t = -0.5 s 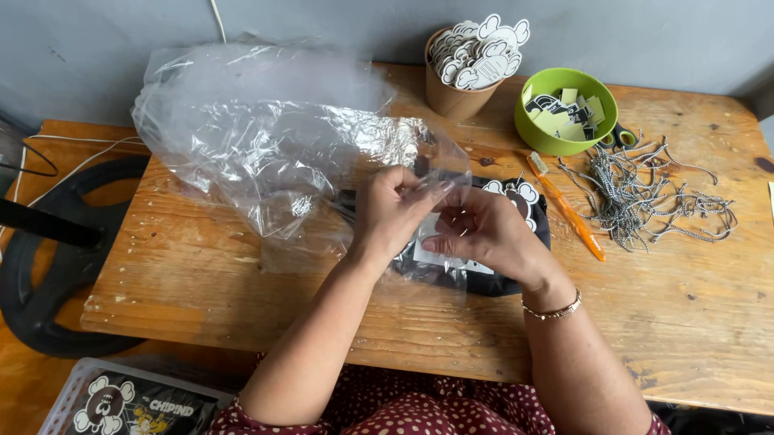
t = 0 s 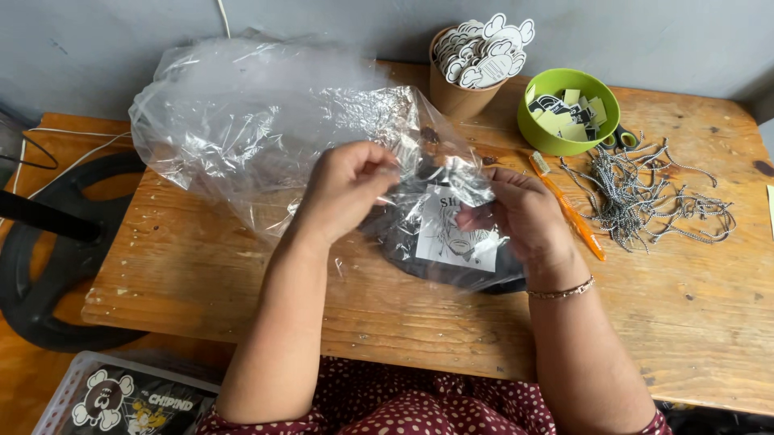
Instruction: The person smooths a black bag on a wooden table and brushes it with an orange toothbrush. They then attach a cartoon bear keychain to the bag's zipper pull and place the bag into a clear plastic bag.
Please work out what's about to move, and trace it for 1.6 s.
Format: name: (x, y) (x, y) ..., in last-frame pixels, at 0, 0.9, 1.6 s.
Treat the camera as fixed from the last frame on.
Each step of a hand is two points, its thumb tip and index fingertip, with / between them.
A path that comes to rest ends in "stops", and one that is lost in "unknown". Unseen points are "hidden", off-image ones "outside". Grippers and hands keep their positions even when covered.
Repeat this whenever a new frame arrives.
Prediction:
clear plastic bag: (345, 184) (311, 190) (296, 191)
left hand: (391, 177)/(393, 165) (390, 181)/(393, 179) (380, 171)/(375, 162)
right hand: (485, 180)/(468, 188) (494, 187)/(495, 161) (479, 234)/(492, 199)

